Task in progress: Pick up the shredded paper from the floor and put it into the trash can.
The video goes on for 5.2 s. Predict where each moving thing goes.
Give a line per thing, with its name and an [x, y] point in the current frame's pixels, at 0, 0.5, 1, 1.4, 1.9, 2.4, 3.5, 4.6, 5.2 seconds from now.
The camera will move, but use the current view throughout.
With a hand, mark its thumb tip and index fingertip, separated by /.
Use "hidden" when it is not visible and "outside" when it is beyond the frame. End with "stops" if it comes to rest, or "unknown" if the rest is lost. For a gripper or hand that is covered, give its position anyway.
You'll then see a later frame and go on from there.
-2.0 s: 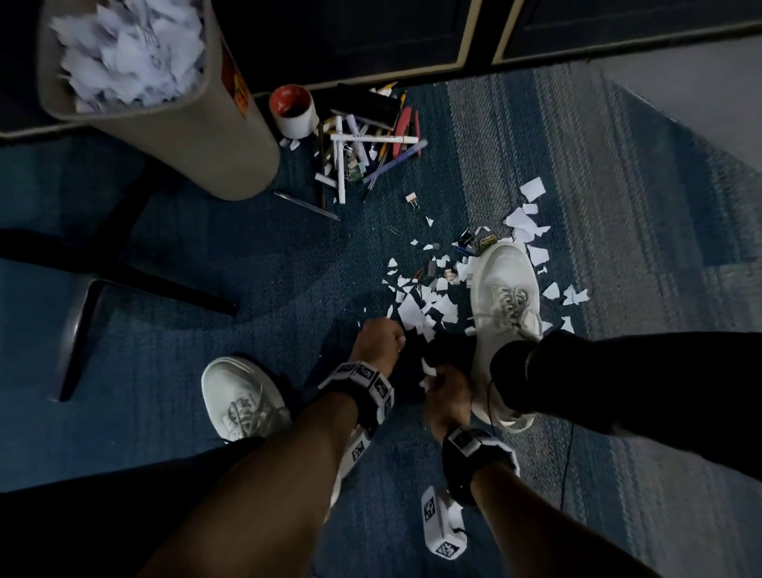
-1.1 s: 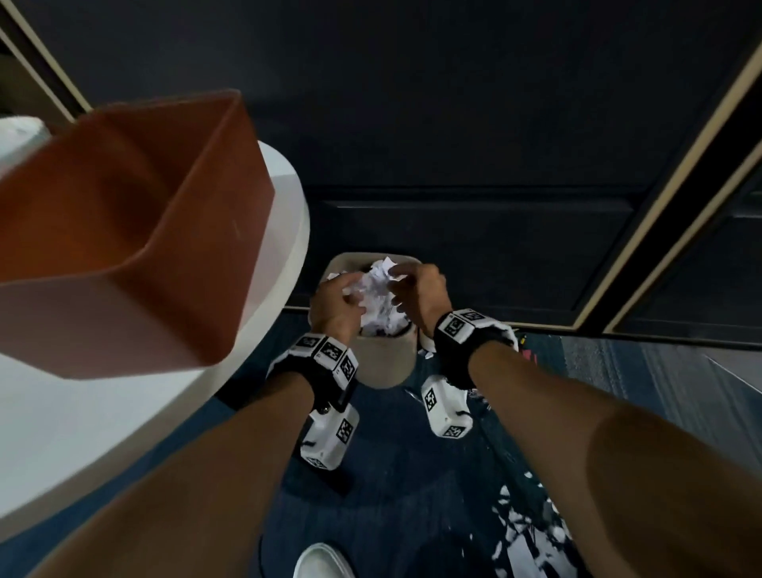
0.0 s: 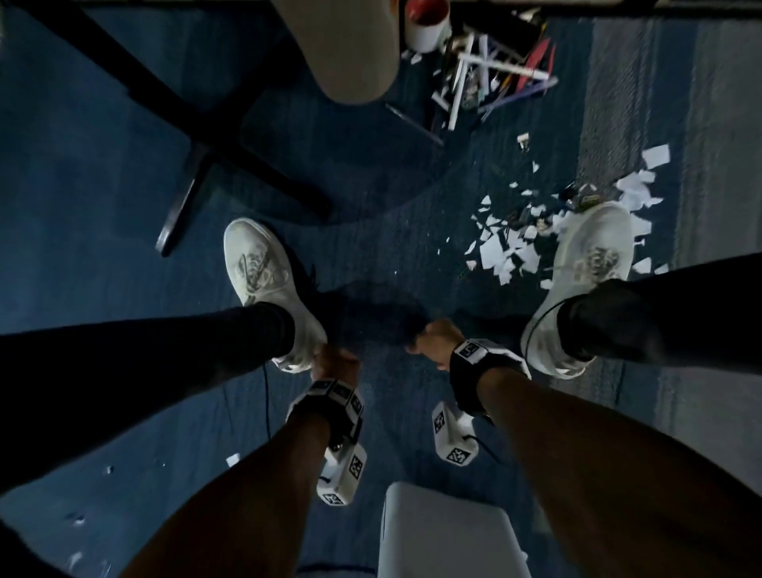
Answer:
left hand: [355, 366]/[354, 364] [312, 445]/[313, 449] [306, 461]/[293, 459] [305, 454]/[305, 454] unknown
right hand: [409, 346]/[418, 340] [386, 392]/[396, 396] [376, 399]/[399, 392] [378, 396]/[398, 390] [370, 389]/[392, 382] [446, 249]/[439, 256] outside [515, 260]/[511, 263] [587, 228]/[647, 212]

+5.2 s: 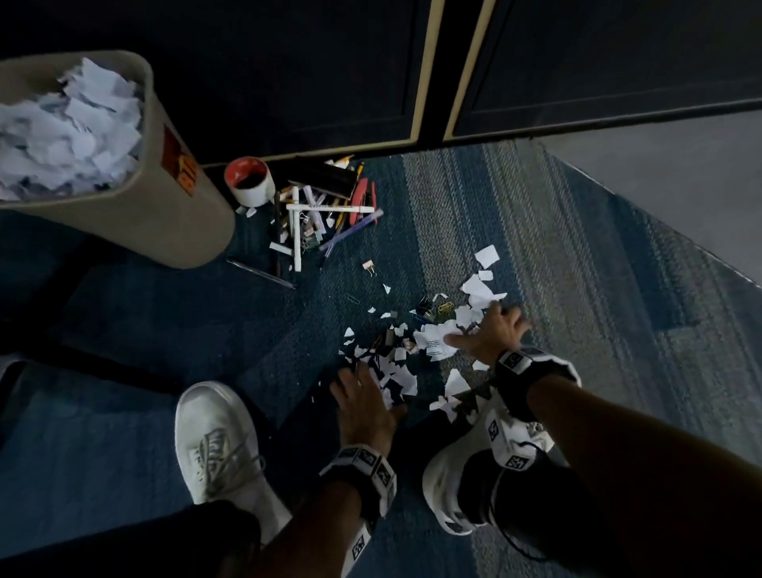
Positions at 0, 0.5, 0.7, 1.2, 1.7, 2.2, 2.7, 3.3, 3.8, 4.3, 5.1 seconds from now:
handful of white paper scraps: [379, 379] [373, 373] [360, 365] [374, 358] [274, 209] [6, 104] outside hidden hidden hidden hidden
handful of white paper scraps: [438, 340] [439, 334] [439, 351] [400, 355] [368, 218] [72, 75] [21, 53] hidden hidden hidden hidden
squarish white paper scraps: [486, 255] [486, 255] [486, 255] [486, 255] [486, 255] [486, 255] [486, 255] [486, 255] [486, 255] [485, 257] [485, 290]
handful of white paper scraps: hidden [463, 290] [463, 290] [463, 290] [463, 290] [463, 290] [463, 290] [463, 290] [463, 290] [469, 294] [436, 296]
left hand: [406, 405]/[363, 365] [374, 374]/[373, 376] [369, 370]/[364, 357] [371, 357]/[379, 358] [284, 226]/[280, 224] [10, 88]/[16, 93] outside [225, 117]/[221, 104] [445, 293]/[443, 291] [467, 308]/[470, 277] [441, 288]/[440, 288]
right hand: [446, 339]/[493, 310] [441, 344]/[442, 334] [441, 363]/[441, 359] [394, 374]/[400, 375] [379, 237]/[388, 228] [112, 116]/[114, 98] [85, 98]/[41, 71] [269, 121]/[262, 113] [534, 230]/[532, 229] [483, 290]/[485, 244] [491, 307]/[489, 286]

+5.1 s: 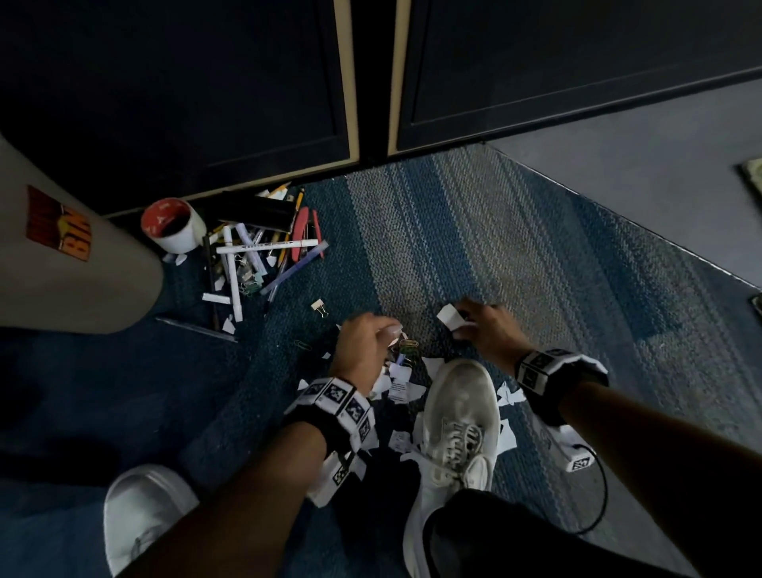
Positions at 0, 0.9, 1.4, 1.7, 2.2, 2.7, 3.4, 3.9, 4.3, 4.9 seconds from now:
squarish white paper scraps: [450, 316] [429, 305] [422, 314] [431, 364] [423, 365] [245, 202] outside hidden hidden hidden
handful of white paper scraps: [393, 335] [398, 379] [381, 379] [378, 376] [347, 357] [82, 194] outside hidden hidden hidden
left hand: [397, 327]/[397, 326] [393, 377]/[395, 372] [385, 391]/[378, 363] [376, 385]/[374, 369] [354, 359]/[358, 358] [93, 200]/[92, 204] outside outside [152, 348]/[163, 345] [337, 377]/[335, 379]
right hand: [458, 336]/[454, 312] [437, 330]/[445, 307] [429, 333]/[437, 331] [434, 385]/[432, 353] [427, 377]/[438, 372] [215, 215]/[250, 201] outside outside [267, 387]/[261, 400] [378, 391]/[386, 396]

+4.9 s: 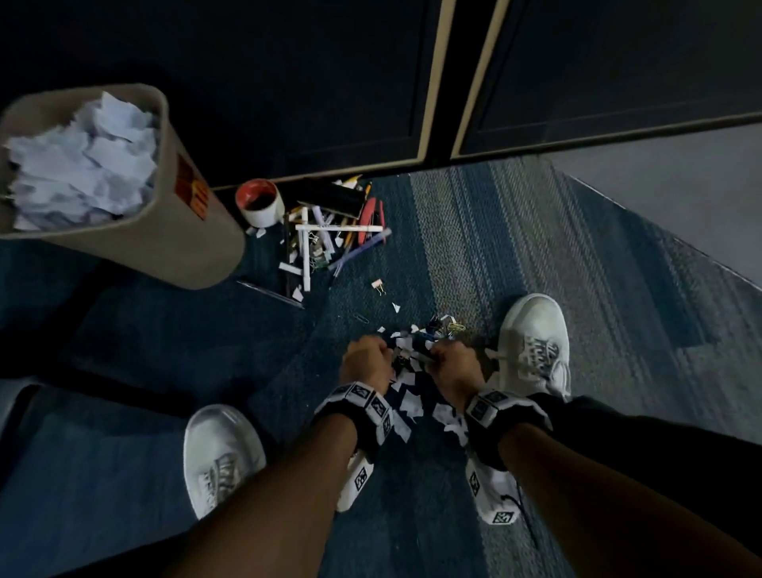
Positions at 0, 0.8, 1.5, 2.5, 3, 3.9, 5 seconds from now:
left hand: [391, 349]/[387, 351] [391, 324]/[397, 322] [434, 331]/[436, 333] [427, 283]/[436, 303] [429, 286]/[426, 308] [443, 297]/[436, 311] [424, 313]/[428, 312]
right hand: [427, 365]/[433, 371] [457, 334]/[457, 328] [455, 333]/[458, 333] [447, 295]/[441, 313] [447, 338]/[446, 330] [469, 315]/[466, 313] [458, 323]/[451, 330]

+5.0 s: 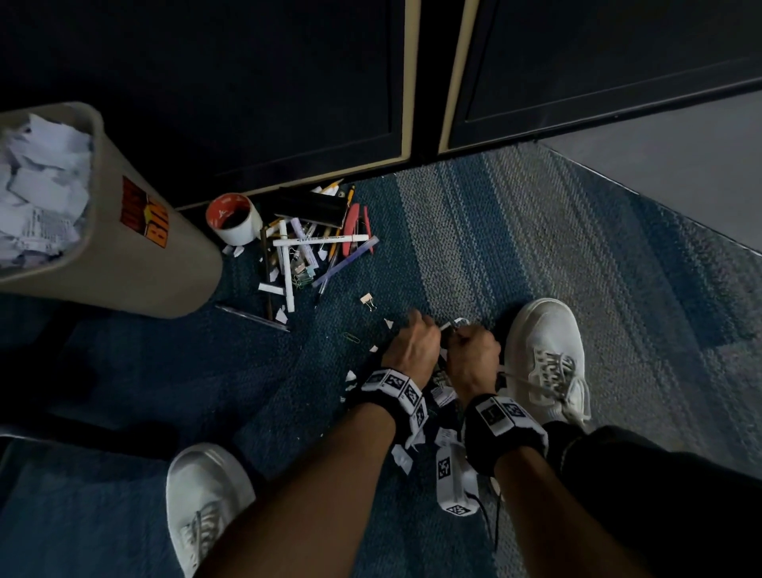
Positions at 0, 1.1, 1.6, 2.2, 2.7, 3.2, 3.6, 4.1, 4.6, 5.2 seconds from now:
blue binder clip: hidden hidden hidden hidden hidden hidden hidden hidden [383, 328] [400, 340]
left hand: [419, 329]/[424, 327] [348, 347]/[352, 333] [346, 344]/[354, 337] [341, 294]/[345, 282] [395, 371]/[399, 357] [387, 350]/[395, 345] [422, 380]/[425, 371] [418, 383]/[419, 376] [378, 319]/[378, 325] [394, 334]/[399, 331]
right hand: [457, 338]/[451, 346] [436, 346]/[428, 342] [446, 352]/[438, 353] [418, 314]/[408, 315] [411, 361]/[410, 354] [449, 345]/[446, 348] [441, 380]/[446, 378] [448, 378]/[440, 380] [438, 332]/[438, 336] [430, 327]/[425, 330]

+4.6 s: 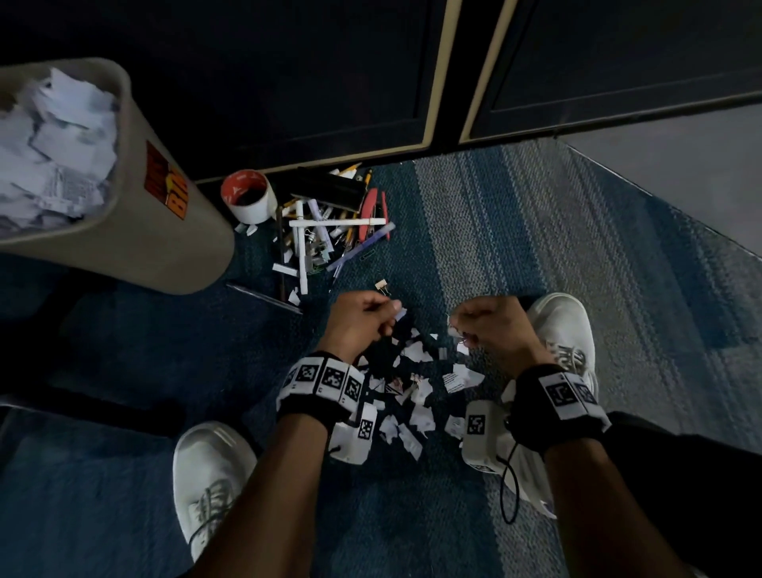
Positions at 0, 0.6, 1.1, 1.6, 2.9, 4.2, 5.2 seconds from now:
blue binder clip: [399, 315] [415, 327] [415, 325] hidden [415, 336] [367, 263] [367, 263]
left hand: [396, 304]/[395, 311] [410, 321]/[415, 319] [416, 312]/[420, 319] [436, 321]/[429, 313] [425, 320]/[423, 318] [396, 338]/[400, 326] [384, 319]/[406, 312]
right hand: [455, 321]/[455, 325] [447, 315]/[443, 317] [455, 320]/[457, 320] [439, 370]/[428, 357] [452, 354]/[458, 367] [451, 345]/[457, 333] [435, 334]/[432, 320]

